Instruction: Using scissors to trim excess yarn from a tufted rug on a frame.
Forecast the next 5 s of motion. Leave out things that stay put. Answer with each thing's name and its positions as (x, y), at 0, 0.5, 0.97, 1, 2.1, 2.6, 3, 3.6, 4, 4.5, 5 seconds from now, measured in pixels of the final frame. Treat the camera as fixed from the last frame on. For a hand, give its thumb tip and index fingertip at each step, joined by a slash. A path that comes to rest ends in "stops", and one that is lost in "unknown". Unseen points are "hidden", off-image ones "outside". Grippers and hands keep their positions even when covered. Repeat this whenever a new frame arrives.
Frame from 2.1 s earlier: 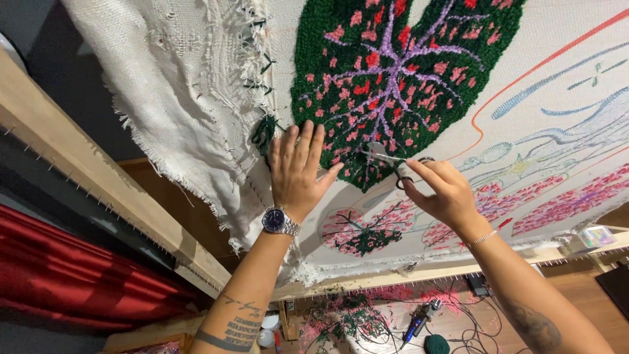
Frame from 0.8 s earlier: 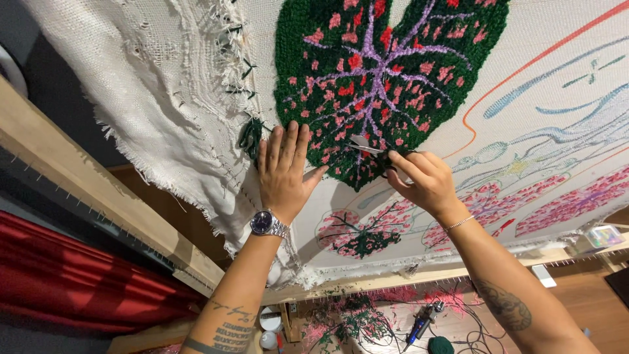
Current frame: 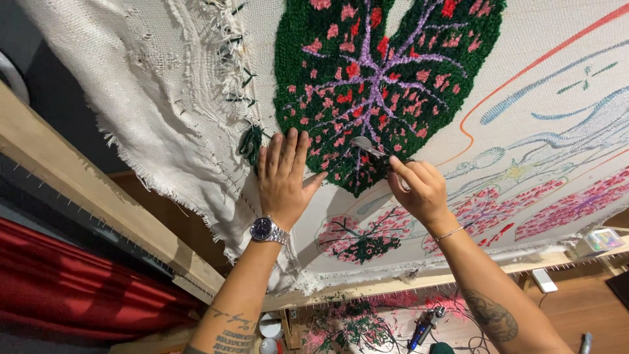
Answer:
metal duckbill scissors: (380, 154) (380, 151) (376, 149) (376, 149) (386, 157) (389, 144) (383, 140) (388, 145) (383, 144) (383, 141) (376, 144)
left hand: (324, 174)/(303, 134) (323, 176)/(304, 135) (323, 175)/(303, 135) (323, 175)/(303, 135) (358, 168)/(352, 162) (357, 164)/(347, 134) (353, 174)/(346, 148) (347, 174)/(327, 145) (346, 175)/(325, 146) (344, 183)/(320, 153) (348, 185)/(326, 154)
right hand: (393, 173)/(391, 157) (393, 168)/(391, 154) (394, 164)/(389, 150) (394, 163)/(388, 149) (406, 173)/(402, 156) (412, 162)/(404, 143) (421, 155)/(401, 139) (422, 157)/(406, 144) (421, 155)/(400, 140) (416, 151)/(398, 138) (401, 157)/(389, 142)

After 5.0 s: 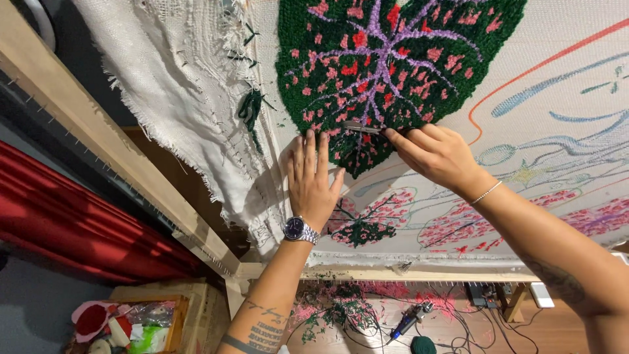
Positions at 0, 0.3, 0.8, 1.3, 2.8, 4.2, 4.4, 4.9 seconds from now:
metal duckbill scissors: (374, 131) (379, 134) (378, 133) (367, 130) (362, 129) (358, 125) (356, 124) (351, 127)
left hand: (342, 170)/(322, 134) (350, 176)/(341, 140) (349, 176)/(340, 140) (349, 177)/(341, 140) (346, 183)/(338, 148) (345, 185)/(337, 153) stops
right hand: (400, 148)/(387, 130) (401, 151)/(392, 133) (407, 151)/(393, 135) (392, 147)/(381, 128) (394, 142)/(379, 123) (393, 137)/(374, 118) (401, 137)/(373, 119) (391, 140)/(367, 122)

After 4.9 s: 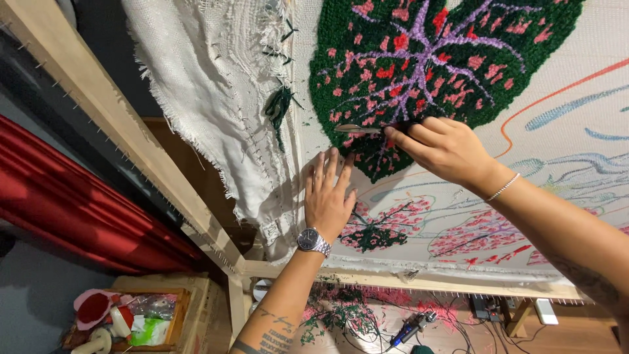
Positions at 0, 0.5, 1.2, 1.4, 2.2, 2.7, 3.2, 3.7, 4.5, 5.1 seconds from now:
metal duckbill scissors: (370, 131) (371, 127) (361, 128) (362, 130) (354, 128) (352, 131) (356, 133) (362, 134) (391, 185) (407, 203)
left hand: (354, 192)/(349, 161) (354, 192)/(349, 161) (353, 193)/(348, 160) (353, 192)/(348, 161) (352, 194)/(346, 158) (350, 195)/(345, 161) (351, 192)/(345, 157) (351, 191)/(344, 154) (344, 147)/(339, 132) (378, 181)/(379, 151)
right hand: (408, 147)/(387, 127) (406, 143)/(386, 124) (399, 143)/(373, 123) (405, 144)/(377, 125) (394, 145)/(366, 123) (387, 151)/(363, 125) (395, 151)/(367, 130) (404, 146)/(376, 128) (403, 212)/(402, 198) (409, 233)/(409, 211)

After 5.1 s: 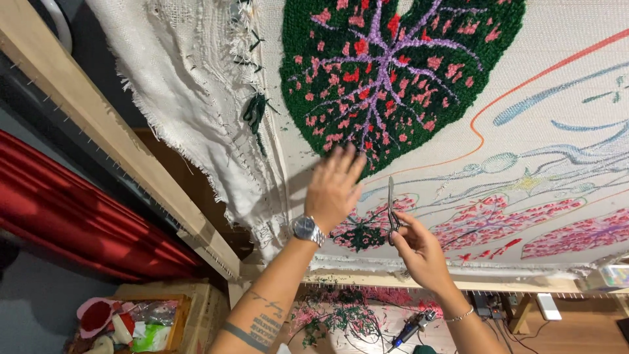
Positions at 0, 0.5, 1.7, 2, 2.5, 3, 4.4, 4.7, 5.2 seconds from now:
metal duckbill scissors: (391, 206) (393, 210) (409, 152) (407, 151) (409, 149) (411, 150) (409, 169) (404, 169) (401, 169)
left hand: (363, 185)/(362, 156) (361, 180)/(342, 143) (409, 196)/(418, 154) (411, 195)/(416, 153) (413, 194)/(416, 151) (414, 196)/(415, 151) (413, 213)/(412, 171) (408, 214)/(407, 172) (406, 213)/(404, 171)
right hand: (393, 237)/(394, 214) (399, 239)/(401, 215) (417, 178)/(425, 160) (420, 174)/(421, 161) (423, 173)/(424, 159) (424, 171)/(425, 155) (421, 189)/(422, 173) (416, 190)/(417, 174) (413, 188)/(413, 174)

